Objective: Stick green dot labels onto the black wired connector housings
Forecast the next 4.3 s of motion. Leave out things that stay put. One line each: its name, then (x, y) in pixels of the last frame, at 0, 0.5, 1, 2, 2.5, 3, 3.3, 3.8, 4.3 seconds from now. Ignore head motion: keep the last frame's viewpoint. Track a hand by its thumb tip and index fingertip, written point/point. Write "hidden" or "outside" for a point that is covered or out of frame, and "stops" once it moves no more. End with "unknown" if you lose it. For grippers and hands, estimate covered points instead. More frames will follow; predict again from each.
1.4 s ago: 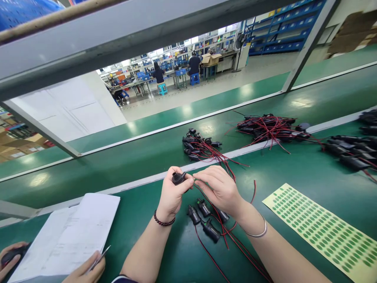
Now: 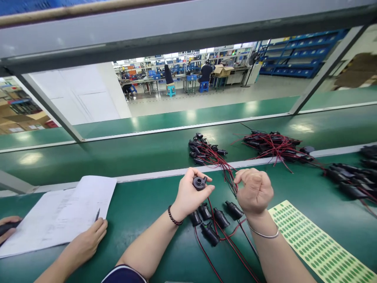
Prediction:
black connector housing with red wires: (199, 182) (192, 185) (205, 201) (225, 216) (223, 218) stops
yellow sheet of green dot labels: (315, 248) (315, 248) (308, 245) (307, 247) (306, 247) (304, 249) (303, 249) (301, 247) (340, 255)
left hand: (216, 186)/(203, 179) (210, 188)/(194, 179) (223, 207)/(210, 195) (242, 226)/(229, 212) (242, 230)/(228, 215) (243, 227)/(228, 214) (244, 227)/(229, 214) (242, 226)/(228, 212) (239, 225)/(226, 210)
right hand: (257, 176)/(246, 185) (207, 175)/(207, 174) (354, 253)/(345, 254) (269, 215)/(263, 205) (272, 215)/(268, 206) (275, 214)/(271, 204) (275, 211)/(272, 208) (278, 210)/(276, 216) (256, 221)/(250, 222)

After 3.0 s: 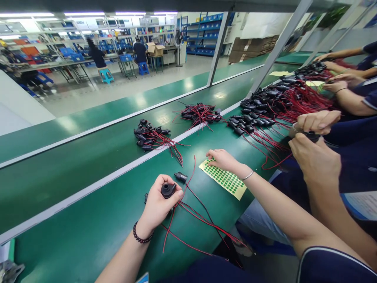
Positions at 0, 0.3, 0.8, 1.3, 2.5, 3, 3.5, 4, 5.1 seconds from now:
green dot label: hidden hidden hidden (186, 181) (180, 192) (177, 194) (176, 194) hidden (175, 193)
left hand: (183, 189)/(173, 184) (183, 189)/(173, 184) (182, 189)/(172, 183) (182, 188)/(171, 182) (178, 190)/(172, 183) (175, 192)/(172, 185) stops
right hand: (209, 163)/(206, 158) (209, 161)/(207, 160) (210, 160)/(209, 164) (192, 178)/(190, 180) (182, 188)/(185, 194) (177, 191)/(181, 196) (178, 193)/(182, 197) (178, 194)/(181, 196) (175, 194)/(176, 186)

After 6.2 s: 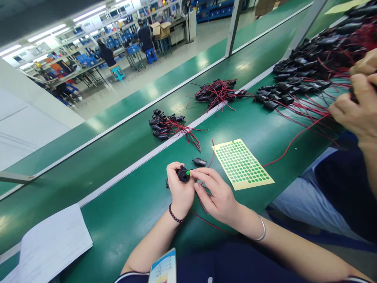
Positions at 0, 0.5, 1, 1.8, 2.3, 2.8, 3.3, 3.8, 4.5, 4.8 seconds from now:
black connector housing with red wires: (183, 174) (182, 174) (181, 174) (182, 175) (184, 178) (187, 180) (188, 179) (156, 187) (164, 177) (166, 179)
green dot label: (188, 173) (188, 173) (186, 173) (186, 174) hidden hidden hidden (144, 185) hidden hidden
left hand: (189, 172)/(182, 168) (187, 171)/(182, 169) (187, 172)/(181, 168) (189, 173)/(181, 169) (188, 173)/(184, 172) (192, 175)/(188, 176) (193, 174)/(188, 175) (159, 193)/(154, 171) (167, 175)/(162, 172) (163, 167)/(159, 163)
right hand: (199, 183)/(188, 173) (197, 183)/(187, 173) (195, 181)/(185, 173) (196, 180)/(187, 175) (194, 175)/(190, 179) (195, 177)/(193, 184) (195, 176)/(194, 184) (219, 160)/(217, 154) (238, 141)/(235, 141) (233, 143)/(232, 141)

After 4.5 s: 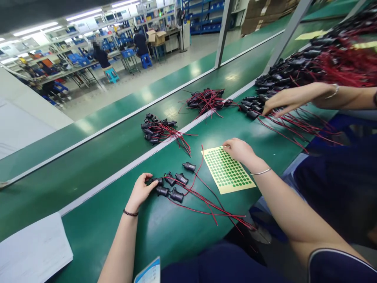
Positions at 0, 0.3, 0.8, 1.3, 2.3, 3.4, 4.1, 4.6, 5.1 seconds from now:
black connector housing with red wires: hidden hidden hidden hidden (143, 147) (175, 175) (175, 168) (178, 173) (179, 173)
yellow sheet of green dot labels: (227, 169) (229, 169) (228, 168) (231, 170) (235, 160) stops
left hand: (157, 179)/(152, 176) (153, 171)/(149, 167) (152, 153)/(149, 151) unknown
right hand: (225, 146)/(222, 147) (220, 148)/(220, 147) (220, 149)/(221, 148) (220, 148)/(222, 146) (205, 155)/(209, 155) (190, 167)/(188, 163) (191, 164)/(195, 170) (186, 173)/(191, 181) (184, 174)/(189, 179)

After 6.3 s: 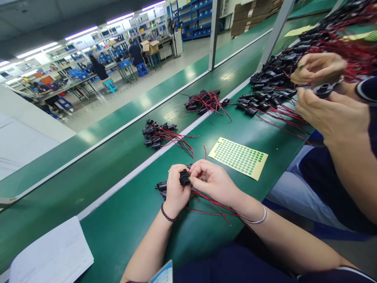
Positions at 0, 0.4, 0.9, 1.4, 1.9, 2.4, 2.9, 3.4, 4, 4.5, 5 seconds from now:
black connector housing with red wires: (185, 178) (185, 179) (185, 180) (180, 176) (180, 174) (177, 176) (174, 178) (177, 179) (182, 178) (160, 195) (156, 210)
green dot label: hidden hidden hidden (183, 175) (176, 172) (177, 174) (178, 176) (180, 178) (166, 184) (154, 189) hidden
left hand: (187, 177)/(188, 173) (188, 177)/(188, 174) (189, 178)/(189, 176) (192, 176)/(183, 170) (173, 169)/(179, 171) (171, 169)/(175, 172) (168, 167)/(174, 173) (167, 174)/(181, 175) (171, 174)/(182, 174) (163, 195)/(161, 183) (161, 210)/(154, 202)
right hand: (191, 178)/(194, 180) (189, 179)/(190, 176) (190, 181)/(189, 178) (190, 181)/(187, 174) (193, 178)/(189, 175) (194, 178)/(190, 178) (195, 177)/(191, 177) (190, 185)/(181, 177) (189, 185)/(178, 178) (226, 138)/(223, 139) (218, 141)/(219, 142)

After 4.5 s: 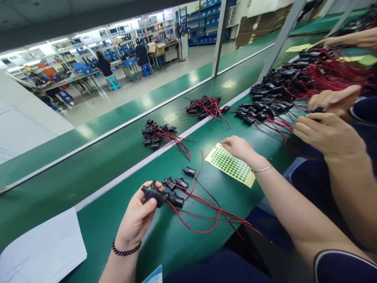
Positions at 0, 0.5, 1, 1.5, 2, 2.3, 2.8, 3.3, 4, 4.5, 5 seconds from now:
black connector housing with red wires: (154, 194) (149, 210) (151, 207) stops
black connector housing with red wires: hidden hidden hidden hidden hidden hidden hidden (125, 149) (102, 170) (105, 166) (109, 160)
green dot label: hidden hidden hidden hidden hidden hidden (250, 195) (229, 202) (172, 204) (178, 187) (165, 181)
left hand: (157, 195)/(156, 183) (154, 210)/(148, 201) (160, 186)/(160, 180) (169, 187)/(181, 182) (171, 198)/(193, 197) (183, 176)/(189, 172) unknown
right hand: (223, 144)/(220, 144) (216, 146)/(216, 147) (201, 152)/(199, 153) (181, 183)/(176, 186) (191, 200)/(187, 202) (213, 192)/(210, 196) (254, 195)/(250, 193) (232, 198)/(230, 198) (173, 198)/(174, 203) (182, 184)/(182, 187) (167, 177)/(169, 181)

